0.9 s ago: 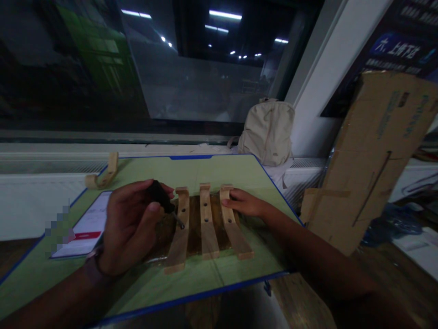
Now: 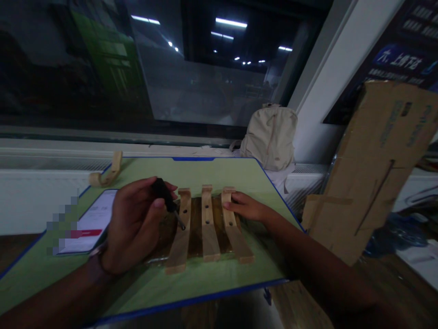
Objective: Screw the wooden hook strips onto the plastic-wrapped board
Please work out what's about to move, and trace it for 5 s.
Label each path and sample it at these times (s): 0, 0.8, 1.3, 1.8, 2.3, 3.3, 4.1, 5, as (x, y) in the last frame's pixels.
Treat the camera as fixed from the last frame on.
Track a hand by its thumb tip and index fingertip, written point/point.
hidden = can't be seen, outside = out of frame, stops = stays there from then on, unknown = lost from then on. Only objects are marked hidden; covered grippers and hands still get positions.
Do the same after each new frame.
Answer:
left hand: (166, 200)/(156, 179) (174, 206)/(161, 184) (176, 208)/(163, 185) (172, 206)/(164, 186) (169, 203)/(164, 181) (171, 200)/(169, 170) (174, 204)/(165, 181) (173, 204)/(166, 175)

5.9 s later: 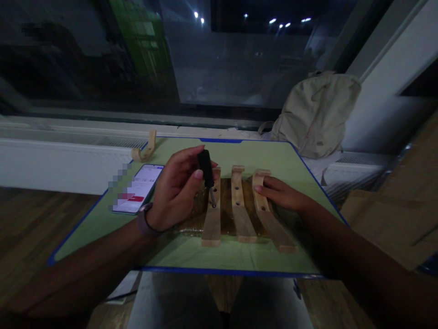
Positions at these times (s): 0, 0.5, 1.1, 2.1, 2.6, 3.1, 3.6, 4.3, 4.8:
left hand: (205, 177)/(201, 148) (207, 181)/(204, 149) (210, 183)/(202, 155) (214, 185)/(209, 152) (213, 185)/(208, 152) (209, 180)/(205, 153) (210, 179)/(204, 153) (208, 178)/(203, 152) (208, 177)/(205, 149)

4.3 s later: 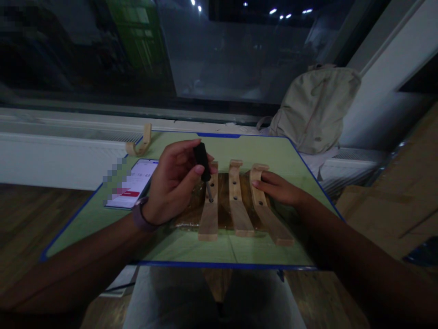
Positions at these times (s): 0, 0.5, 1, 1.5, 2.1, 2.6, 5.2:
left hand: (205, 172)/(200, 144) (205, 171)/(202, 141) (205, 171)/(202, 144) (206, 175)/(200, 145) (210, 180)/(200, 152) (213, 178)/(206, 153) unknown

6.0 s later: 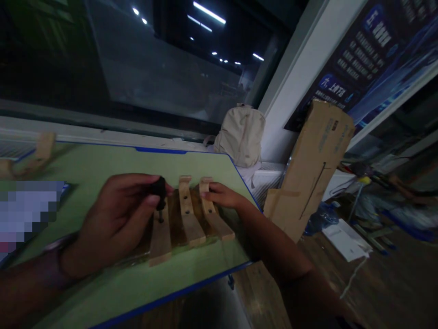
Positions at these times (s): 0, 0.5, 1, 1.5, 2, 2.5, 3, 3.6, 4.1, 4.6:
left hand: (160, 198)/(162, 181) (164, 191)/(169, 174) (167, 191)/(172, 175) (164, 189)/(173, 171) (163, 189)/(162, 175) (163, 188)/(166, 170) (161, 191)/(168, 167) (156, 190)/(165, 173) (162, 196)/(171, 177) (164, 196)/(154, 171)

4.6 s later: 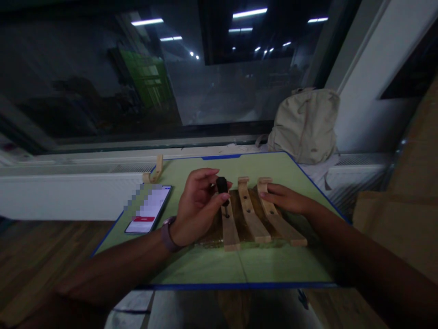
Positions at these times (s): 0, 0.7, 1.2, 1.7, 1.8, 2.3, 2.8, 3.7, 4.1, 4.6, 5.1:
left hand: (229, 195)/(221, 175) (225, 194)/(231, 175) (230, 202)/(241, 182) (228, 197)/(235, 178) (227, 198)/(235, 175) (230, 199)/(236, 179) (233, 203)/(234, 184) (231, 200)/(234, 180) (228, 199)/(236, 179) stops

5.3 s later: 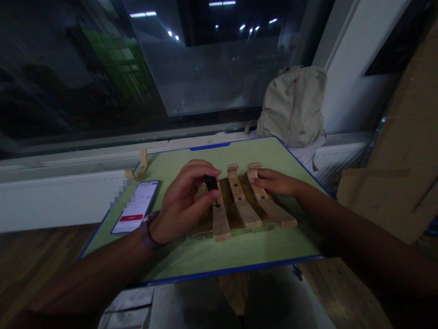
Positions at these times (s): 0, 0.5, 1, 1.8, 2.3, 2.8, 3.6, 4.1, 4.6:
left hand: (219, 192)/(221, 172) (213, 183)/(219, 164) (213, 182)/(222, 164) (214, 187)/(218, 171) (213, 188)/(225, 168) (218, 191)/(229, 168) (220, 189)/(220, 169) (219, 189)/(216, 169) (217, 186)/(214, 170)

